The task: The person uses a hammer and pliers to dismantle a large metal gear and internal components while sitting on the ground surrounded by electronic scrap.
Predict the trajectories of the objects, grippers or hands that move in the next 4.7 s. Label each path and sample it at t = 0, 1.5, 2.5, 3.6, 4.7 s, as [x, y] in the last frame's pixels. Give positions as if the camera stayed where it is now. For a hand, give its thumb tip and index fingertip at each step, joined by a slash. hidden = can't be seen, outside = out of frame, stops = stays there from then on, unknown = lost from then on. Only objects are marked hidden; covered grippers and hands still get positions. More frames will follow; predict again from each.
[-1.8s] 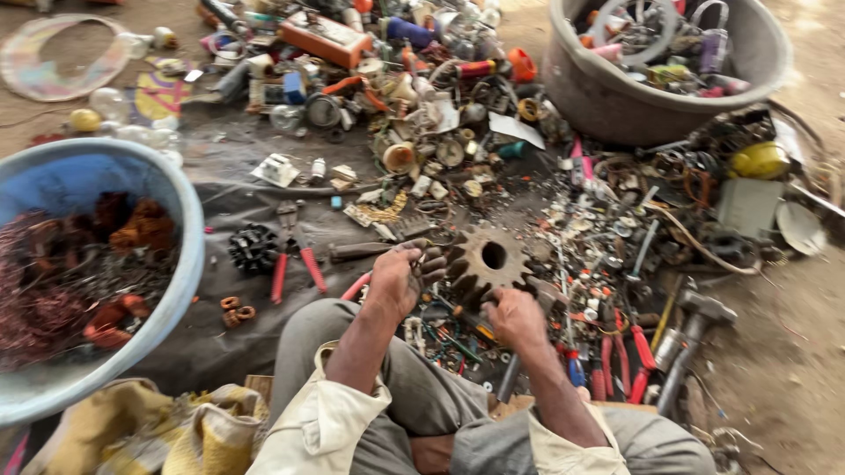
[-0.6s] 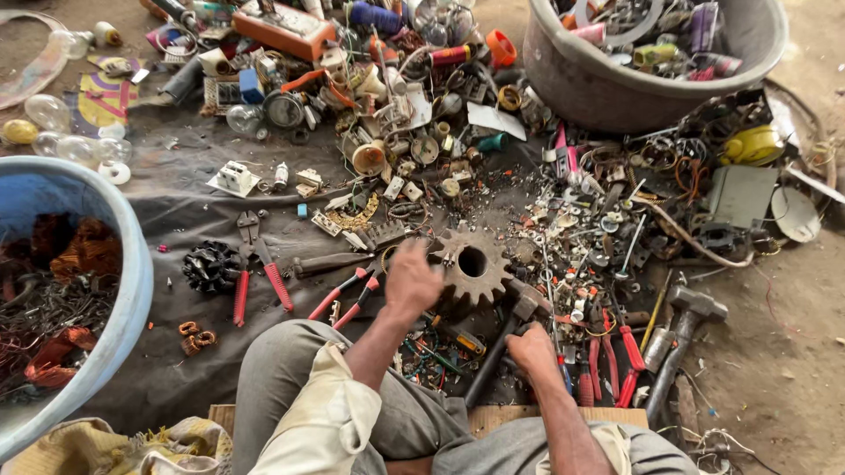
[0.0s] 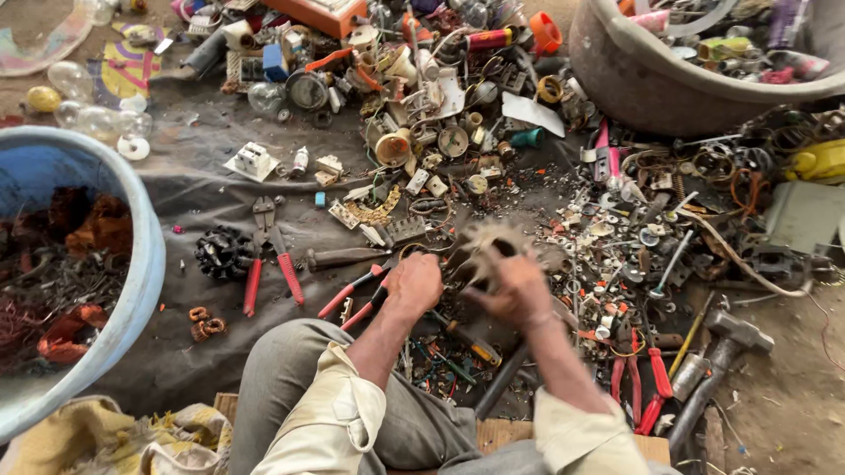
large metal gear: [488, 256] [489, 283] stops
small hammer with dark handle: [518, 356] [518, 356] [526, 339] [513, 285] [505, 279]
left hand: [429, 276]/[430, 270] [444, 269]/[433, 267] [461, 267]/[460, 263] [461, 271]/[456, 266] [456, 273]/[455, 260]
right hand: [464, 291]/[474, 245] [444, 319]/[465, 280] [498, 341]/[513, 341] [507, 322]/[525, 298] [499, 309]/[520, 280]

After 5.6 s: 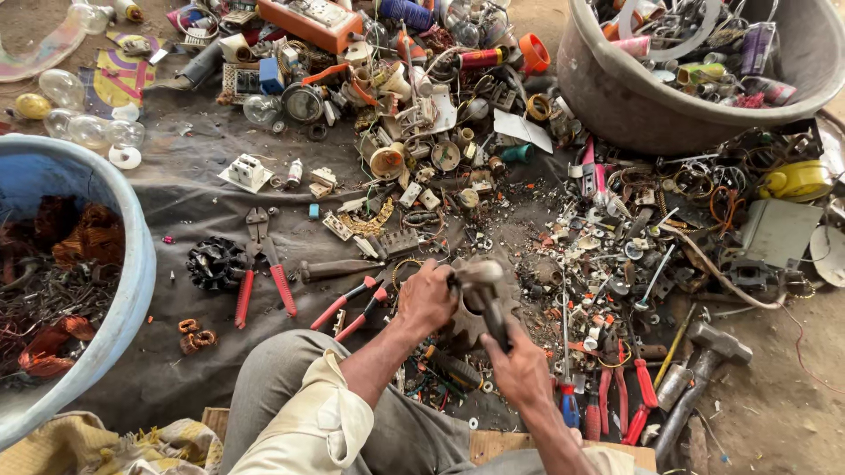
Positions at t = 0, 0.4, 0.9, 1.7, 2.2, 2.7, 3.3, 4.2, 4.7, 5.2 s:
small hammer with dark handle: [490, 306] [488, 296] [512, 323] [509, 311] [508, 322] [511, 321] [524, 325] [514, 331] [522, 334] [522, 334]
pliers with red and black handles: [360, 300] [360, 300] [360, 300] [360, 300] [360, 300] [360, 300] [360, 300] [360, 300] [380, 299] [404, 305]
small dark electrical component: [452, 280] [452, 273] [454, 273] [479, 316] [442, 269] [451, 277] [461, 286] [389, 249] [365, 242] [339, 216]
left hand: [454, 282]/[450, 277] [455, 290]/[448, 260] [446, 275]/[452, 273] [464, 324]/[476, 306] [453, 268]/[456, 267] [453, 326]/[462, 308] [464, 292]/[454, 294] [398, 252]/[405, 244] [378, 238]/[381, 231] [343, 220]/[344, 209]
right hand: [484, 334]/[502, 306] [485, 323]/[499, 309] [496, 338]/[498, 344] [496, 321]/[490, 316] [488, 344]/[520, 328] [500, 343]/[509, 334] [510, 340]/[523, 331] [502, 339]/[524, 326] [364, 318]/[381, 329] [427, 286]/[411, 283]

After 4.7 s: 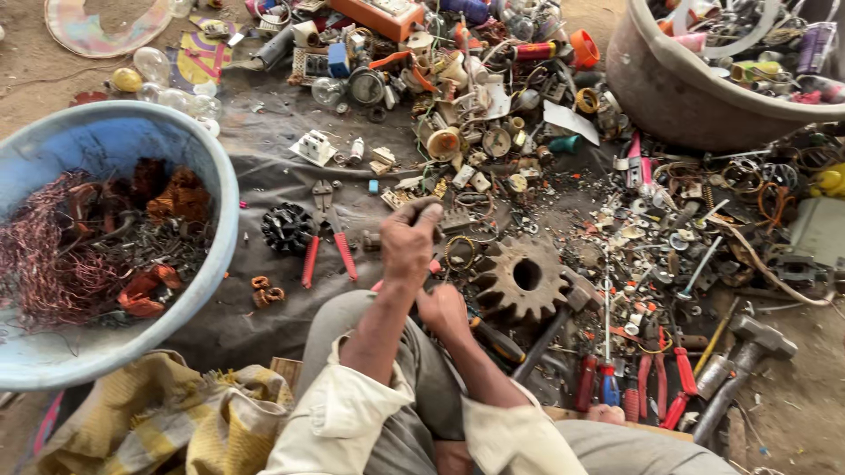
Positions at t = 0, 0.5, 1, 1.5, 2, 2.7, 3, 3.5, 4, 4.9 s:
pliers with red and black handles: [430, 269] [460, 269] [518, 313] [520, 303] [502, 300] [502, 296] [503, 296] [553, 297] [538, 294] [520, 293]
small dark electrical component: [425, 210] [404, 184] [490, 258] [486, 252] [481, 249] [479, 246] [477, 250] [477, 249] [494, 260] [493, 262]
left hand: [438, 206]/[440, 200] [408, 187]/[408, 178] [489, 249]/[491, 250] [493, 250]/[494, 250] [473, 236]/[495, 250] [464, 225]/[491, 240] [462, 224]/[485, 242] [472, 222]/[474, 253] [495, 269]/[498, 260] [487, 267]/[489, 267]
right hand: [412, 289]/[426, 301] [478, 257]/[462, 254] [516, 367]/[506, 333] [521, 358]/[516, 344] [489, 359]/[480, 336] [504, 347]/[510, 312] [502, 344]/[510, 310] [521, 336]/[528, 320] [514, 337]/[515, 333] [510, 334]/[511, 335]

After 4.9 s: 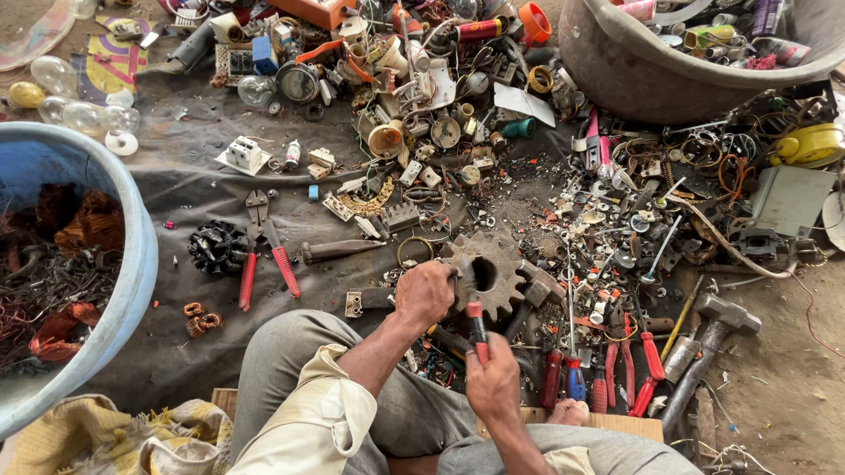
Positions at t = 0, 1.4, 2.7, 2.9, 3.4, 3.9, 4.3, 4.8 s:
pliers with red and black handles: [474, 310] [488, 312] [487, 308] [475, 312] [482, 309] [496, 298] [493, 301] [521, 299]
small dark electrical component: [454, 272] [454, 269] [451, 269] [453, 268] [452, 267] [451, 264] [449, 266] [435, 270]
left hand: [447, 278]/[451, 277] [446, 278]/[448, 279] [438, 275]/[445, 276] [441, 276]/[443, 282] [440, 277]/[442, 280] [443, 272]/[444, 277] [441, 272]/[445, 278] [438, 263]/[451, 262]
right hand: [473, 348]/[475, 348] [484, 351]/[489, 340] [483, 352]/[483, 353] [478, 354]/[478, 354] [481, 350]/[486, 352] [493, 345]/[497, 338] [489, 342]/[496, 340] [508, 337]/[508, 331]

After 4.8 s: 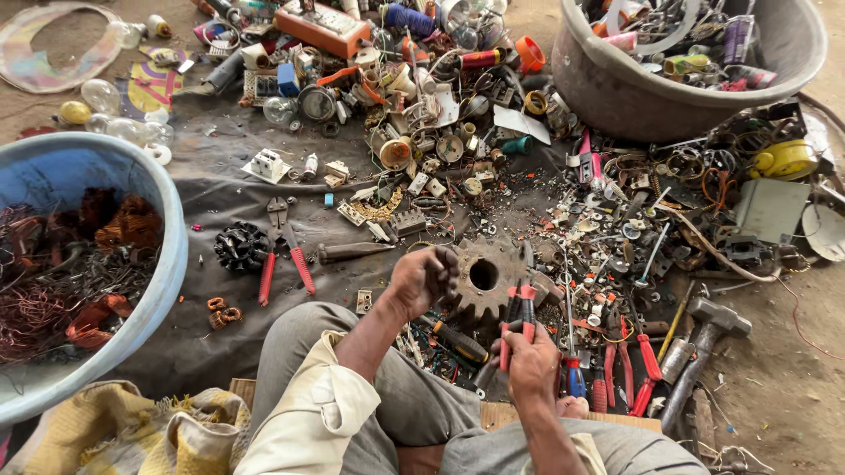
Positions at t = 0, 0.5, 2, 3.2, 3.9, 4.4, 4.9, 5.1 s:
small hammer with dark handle: [536, 301] [536, 301] [536, 301] [527, 314] [489, 273] [491, 275] [492, 271] [516, 264]
pliers with red and black handles: [520, 296] [511, 300] [426, 335] [428, 354] stops
small dark electrical component: [438, 269] [412, 273] hidden hidden hidden hidden hidden hidden
gray ribbed switch block: [409, 223] [409, 223] [413, 223] [455, 267] [457, 260] [460, 260] stops
left hand: [441, 262]/[453, 261] [418, 262]/[435, 266] [410, 237]/[403, 207] [456, 283]/[444, 260] [456, 278]/[448, 265] [458, 273]/[455, 257] stops
right hand: [508, 332]/[508, 326] [499, 332]/[499, 328] [441, 371]/[443, 361] [507, 323]/[508, 325] [498, 310]/[512, 277] [496, 312]/[515, 285] [496, 313]/[513, 285] [509, 310]/[524, 286]

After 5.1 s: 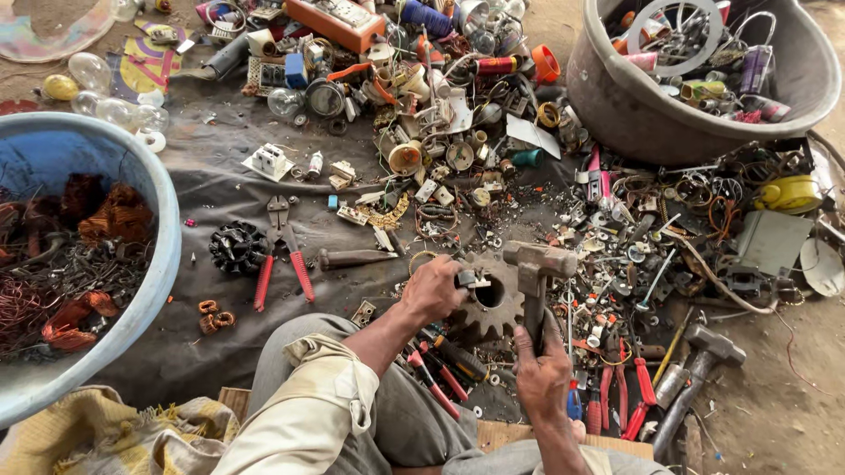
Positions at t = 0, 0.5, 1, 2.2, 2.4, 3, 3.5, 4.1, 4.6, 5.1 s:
small hammer with dark handle: [535, 290] [512, 308] [533, 326] [535, 337] stops
gray ribbed switch block: [469, 278] [455, 281] [453, 287] [453, 316] [454, 308] [446, 296] [447, 299] [453, 306] [461, 311] [469, 310]
switch piece with metal contacts: hidden hidden hidden [472, 330] [497, 324] [486, 323] [583, 327] hidden hidden hidden
left hand: [463, 290]/[465, 272] [448, 292]/[452, 278] [445, 294]/[457, 275] [449, 281]/[454, 291] [447, 281]/[456, 290] [440, 269]/[451, 277] [441, 272]/[451, 280] [451, 279]/[459, 288] [457, 283]/[469, 294] [456, 281]/[466, 289]
right hand: [517, 332]/[531, 307] [496, 339]/[503, 319] [508, 341]/[524, 339] [472, 342]/[477, 311] [493, 334]/[501, 309] [491, 350]/[495, 308] [558, 323]/[585, 308] [466, 314]/[468, 298] [486, 322]/[487, 320] [465, 326]/[469, 324]

